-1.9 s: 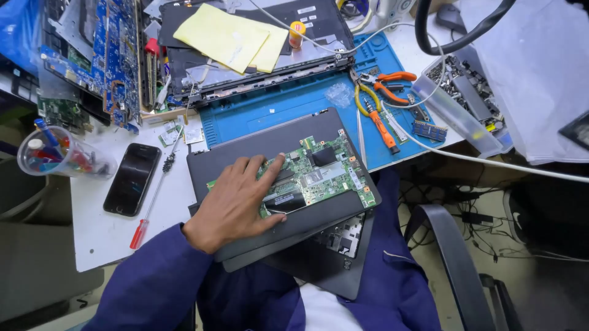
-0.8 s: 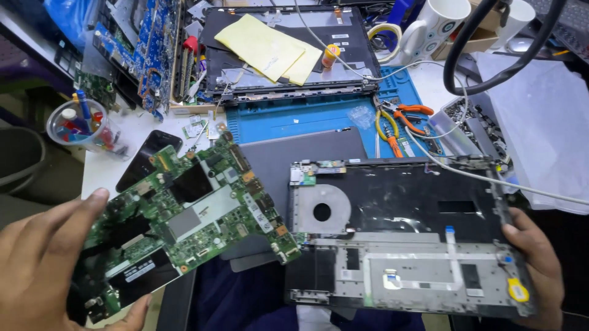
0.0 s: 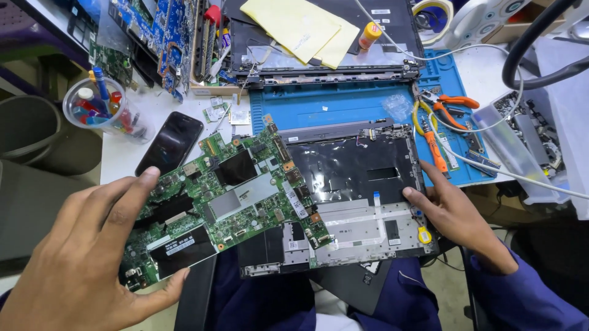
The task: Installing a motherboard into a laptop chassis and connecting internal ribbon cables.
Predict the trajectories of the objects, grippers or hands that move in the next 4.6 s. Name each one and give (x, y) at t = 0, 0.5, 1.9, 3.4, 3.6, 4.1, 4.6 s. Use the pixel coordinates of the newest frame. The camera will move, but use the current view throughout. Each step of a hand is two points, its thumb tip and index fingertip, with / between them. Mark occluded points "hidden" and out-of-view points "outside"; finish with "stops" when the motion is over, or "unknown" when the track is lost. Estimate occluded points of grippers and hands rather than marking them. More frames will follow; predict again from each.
green laptop motherboard with black fan: (210, 210) (296, 200) (351, 199) (312, 172) (313, 170) (326, 174) (325, 177)
left hand: (183, 279)/(158, 167) (273, 252)/(271, 165) (301, 236)/(287, 184) (238, 212)/(222, 191) (239, 211)/(224, 189) (250, 219)/(230, 191) (251, 222)/(234, 195)
right hand: (408, 190)/(420, 157) (398, 190)/(412, 158) (385, 243)/(368, 181) (351, 223)/(323, 164) (349, 219)/(320, 163) (401, 218)/(409, 180) (409, 213)/(411, 191)

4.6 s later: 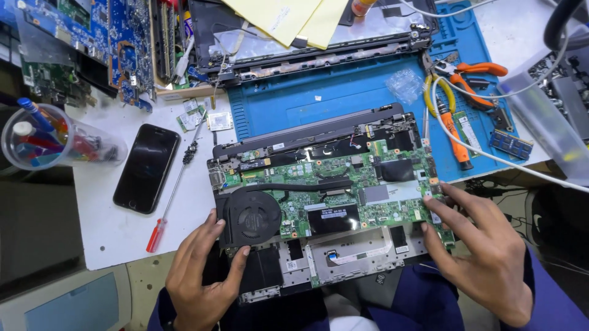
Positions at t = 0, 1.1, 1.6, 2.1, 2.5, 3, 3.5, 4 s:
green laptop motherboard with black fan: (324, 190) (322, 188) (326, 187) (327, 187) (327, 184) (330, 185) (332, 175) (326, 182)
left hand: (246, 248)/(221, 223) (244, 245)/(221, 226) (246, 246)/(225, 225) (245, 246)/(226, 222) (245, 244)/(227, 223) (245, 246)/(224, 227) (221, 227)/(199, 207) (234, 235)/(215, 214)
right hand: (426, 224)/(427, 200) (417, 209)/(418, 191) (422, 203)/(424, 187) (424, 206)/(427, 191) (420, 200)/(425, 186) (430, 198)/(429, 182) (445, 178)/(450, 154) (433, 191)/(428, 179)

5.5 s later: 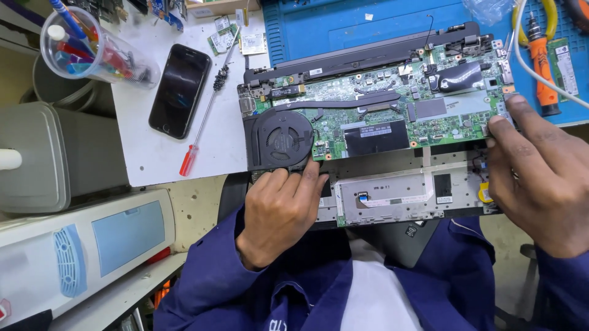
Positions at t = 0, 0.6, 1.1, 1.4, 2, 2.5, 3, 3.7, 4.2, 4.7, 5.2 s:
left hand: (324, 175)/(316, 160) (317, 175)/(319, 166) (336, 182)/(337, 165) (406, 189)/(431, 171) (419, 225)/(445, 205) (467, 171)/(434, 167) (450, 177)/(458, 168) (452, 164)/(482, 153) (468, 159)/(459, 173) (464, 156)/(457, 168) (466, 157)/(458, 167)
right hand: (495, 136)/(495, 121) (489, 139)/(491, 122) (470, 148)/(483, 127) (478, 144)/(488, 125) (482, 148)/(493, 125) (481, 152)/(495, 125) (483, 150)/(490, 122) (534, 137)/(523, 120) (508, 165)/(513, 149) (507, 165)/(512, 150) (499, 169)/(505, 153)

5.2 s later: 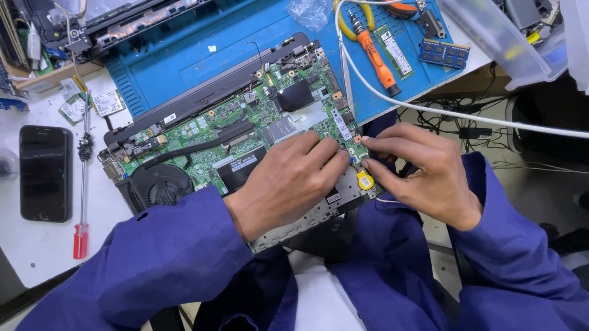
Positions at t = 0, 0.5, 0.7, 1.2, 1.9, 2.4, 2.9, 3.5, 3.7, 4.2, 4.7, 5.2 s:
green laptop motherboard with black fan: (234, 144) (233, 141) (239, 138) (252, 127) (297, 95) (292, 98) (279, 104) (275, 105) (277, 106) (274, 105) (247, 119) (218, 125)
left hand: (334, 155)/(330, 166) (346, 160)/(333, 163) (349, 157)/(340, 164) (368, 159)/(344, 161) (366, 155)/(354, 153) (363, 157)/(355, 142) (353, 149)/(344, 147) (360, 149)/(353, 150) (362, 148)/(356, 151) (362, 148)/(361, 151) (200, 175)/(177, 132) (169, 203)/(128, 176)
right hand: (366, 156)/(363, 142) (365, 158)/(364, 143) (365, 157)/(365, 142) (366, 156)/(365, 135) (370, 149)/(368, 128) (370, 148)/(365, 126) (366, 150)/(362, 128) (365, 151)/(361, 129) (366, 151)/(360, 129) (364, 150)/(360, 130) (370, 139)/(362, 110) (335, 89)/(327, 72)

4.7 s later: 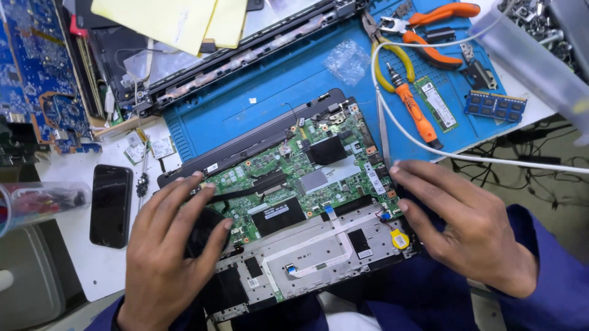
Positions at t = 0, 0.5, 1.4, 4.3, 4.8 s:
green laptop motherboard with black fan: (274, 190) (277, 193) (280, 196) (305, 194) (305, 194)
left hand: (231, 225)/(213, 188) (205, 241)/(172, 215) (187, 233)/(180, 218) (173, 204)/(168, 186) (193, 200)/(188, 194)
right hand: (401, 201)/(392, 171) (365, 146)/(357, 129) (363, 133)/(359, 111) unknown

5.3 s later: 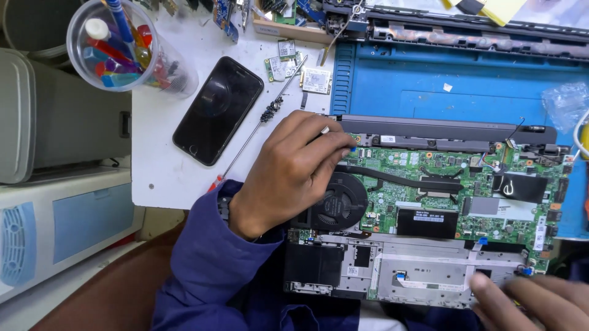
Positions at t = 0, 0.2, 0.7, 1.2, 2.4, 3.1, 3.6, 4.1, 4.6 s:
left hand: (347, 150)/(349, 140) (341, 150)/(347, 136) (321, 143)/(327, 133) (322, 146)/(325, 136) (323, 146)/(320, 143) (322, 143)/(322, 142) (323, 144)/(321, 143) (323, 143)/(325, 144) (328, 142)/(322, 146)
right hand: (459, 291)/(455, 256) (399, 198)/(389, 166) (341, 154)/(346, 144) (346, 143)/(351, 137) (342, 141)/(350, 136) (345, 144)/(356, 138) (340, 144)/(351, 141) (340, 144)/(348, 144) (346, 143)/(353, 142)

